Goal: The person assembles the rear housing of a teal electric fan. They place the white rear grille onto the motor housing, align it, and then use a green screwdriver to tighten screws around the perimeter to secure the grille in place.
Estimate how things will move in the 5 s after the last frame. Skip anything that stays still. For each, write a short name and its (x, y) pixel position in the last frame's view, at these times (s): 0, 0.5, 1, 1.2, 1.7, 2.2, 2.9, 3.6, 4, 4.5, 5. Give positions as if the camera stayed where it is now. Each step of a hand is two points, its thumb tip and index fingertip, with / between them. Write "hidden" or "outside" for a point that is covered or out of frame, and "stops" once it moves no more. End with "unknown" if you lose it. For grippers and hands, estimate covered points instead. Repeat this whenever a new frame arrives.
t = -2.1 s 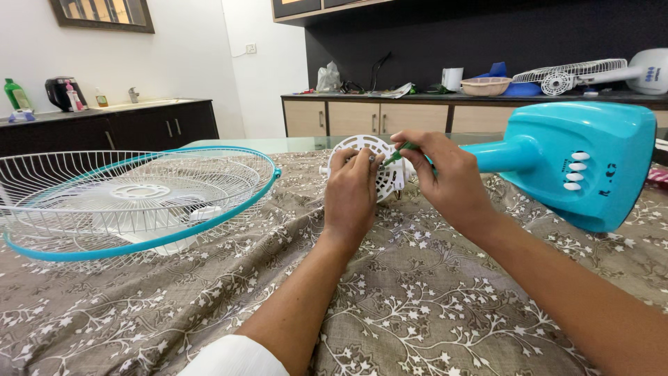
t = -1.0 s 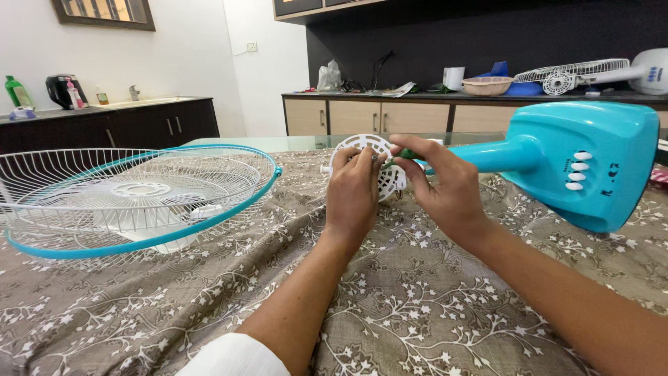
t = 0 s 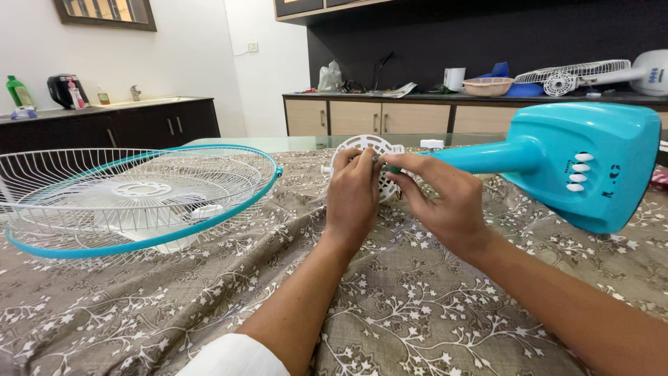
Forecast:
green screwdriver: (394, 168) (394, 166) (394, 164) (404, 158) (404, 161) (402, 161) (408, 160) hidden hidden hidden (505, 105)
left hand: (379, 160)/(375, 152) (379, 159)/(374, 156) (381, 159)/(374, 162) (381, 158)/(375, 163) (383, 158)/(374, 163) (381, 158)/(375, 161) (382, 158)/(375, 161) (381, 159)/(373, 165) (366, 123)/(359, 143) (366, 89)/(364, 126) (372, 98)/(364, 127)
right hand: (391, 177)/(389, 157) (399, 174)/(389, 157) (407, 166)/(398, 147) (416, 157)/(419, 140) (415, 160)/(425, 150) (410, 169)/(414, 155) (412, 157)/(428, 143) (456, 184)/(454, 147) (464, 173)/(451, 146) (483, 183)/(471, 147) (490, 127)/(478, 117)

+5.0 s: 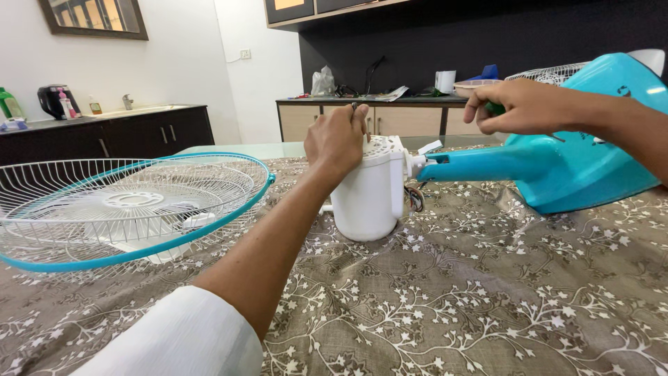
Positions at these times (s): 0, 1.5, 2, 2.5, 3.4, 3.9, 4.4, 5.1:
teal electric fan with white motor housing: (527, 162) (539, 181) (541, 179) (542, 179) (544, 180) (546, 179) stops
green screwdriver: (497, 109) hidden (430, 161) (439, 165) hidden hidden (433, 184) (426, 169)
left hand: (364, 104)/(357, 133) (386, 122)/(372, 144) (383, 130)/(371, 149) (382, 128)/(372, 148) (394, 129)/(377, 159) (397, 129)/(380, 153) (393, 123)/(381, 153) (392, 125)/(380, 148)
right hand: (483, 130)/(471, 121) (395, 177)/(389, 163) (393, 173)/(397, 162) (409, 153)/(414, 153) (403, 174)/(407, 159) (402, 173)/(410, 161) (406, 173)/(409, 159) (395, 169)/(401, 155)

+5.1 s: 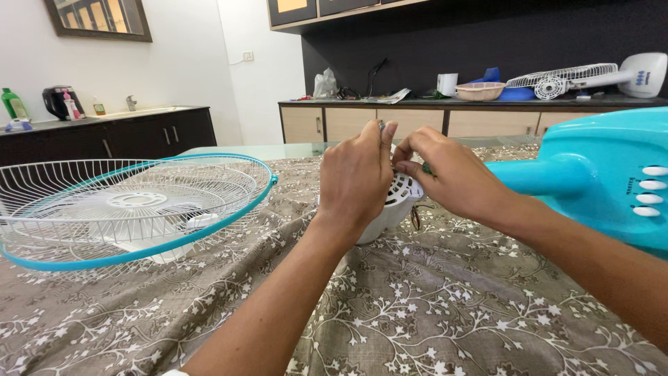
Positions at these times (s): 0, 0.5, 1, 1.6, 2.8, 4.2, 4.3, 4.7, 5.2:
green screwdriver: (427, 168) (425, 168) (425, 166) (430, 158) (427, 149) (430, 152) (427, 155) (432, 161) (433, 170)
right hand: (396, 168)/(402, 155) (397, 169)/(403, 156) (396, 170)/(404, 156) (397, 168)/(398, 169) (401, 166)/(391, 156) (400, 168)/(398, 157) stops

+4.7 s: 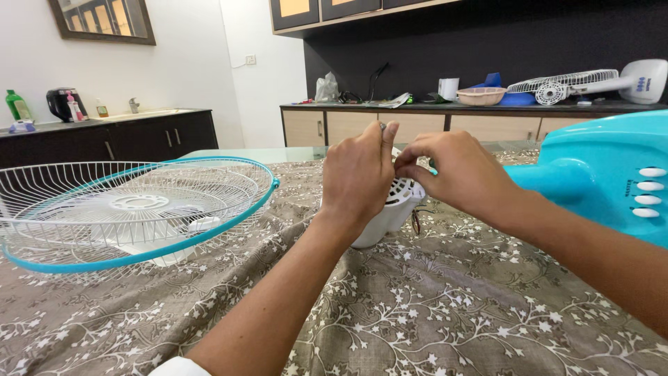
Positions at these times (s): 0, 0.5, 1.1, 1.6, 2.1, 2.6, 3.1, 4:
green screwdriver: (432, 164) (433, 173) (439, 172) (461, 135) (412, 122) (406, 122) (404, 121) (393, 124)
right hand: (401, 176)/(399, 165) (403, 173)/(396, 163) (404, 180)/(394, 164) (461, 113)/(444, 98) (430, 67)/(414, 77) (426, 68)/(411, 82) (409, 80)/(390, 77) (389, 101)/(381, 83)

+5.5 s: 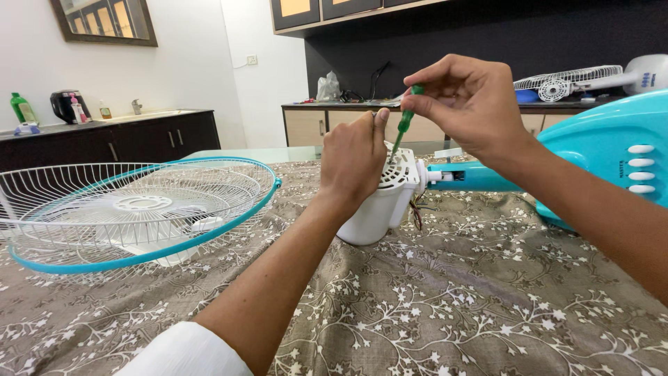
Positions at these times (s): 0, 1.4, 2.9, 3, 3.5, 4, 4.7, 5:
green screwdriver: (405, 122) (410, 123) (394, 121) (397, 118) (412, 118) (396, 113) (446, 125) (429, 153)
right hand: (407, 103)/(408, 86) (416, 104)/(418, 85) (391, 107)/(385, 90) (393, 103)/(389, 86) (422, 105)/(416, 69) (399, 101)/(382, 75) (437, 80)/(426, 79) (408, 161)/(408, 154)

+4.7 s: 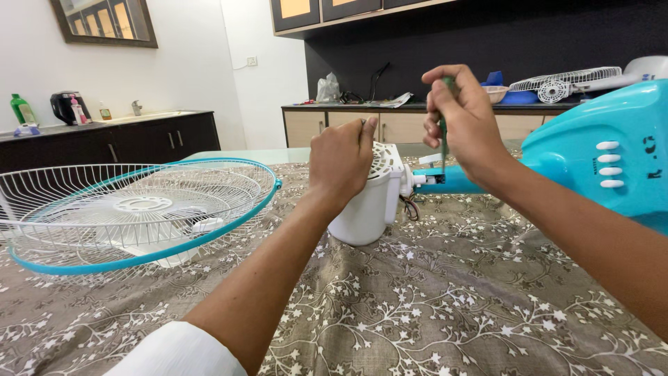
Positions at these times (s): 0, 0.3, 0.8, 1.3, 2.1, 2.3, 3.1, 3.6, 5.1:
teal electric fan with white motor housing: (530, 173) (529, 176) (527, 177) (517, 170) (513, 166) stops
green screwdriver: (444, 126) (427, 154) (472, 176) (474, 177) (477, 179) (481, 176) (429, 216) stops
left hand: (374, 117)/(364, 145) (376, 118)/(364, 145) (383, 122)/(371, 147) (398, 156)/(385, 157) (390, 229)/(387, 196) (386, 231)/(395, 189) (375, 238)/(364, 180) (380, 240)/(365, 183) (384, 226)/(380, 220)
right hand: (435, 82)/(424, 81) (407, 161)/(407, 155) (460, 203)/(465, 152) (461, 191)/(457, 155) (468, 178)/(451, 147) (466, 175)/(448, 156) (419, 218)/(413, 219) (429, 212)/(423, 214) (432, 209)/(427, 217)

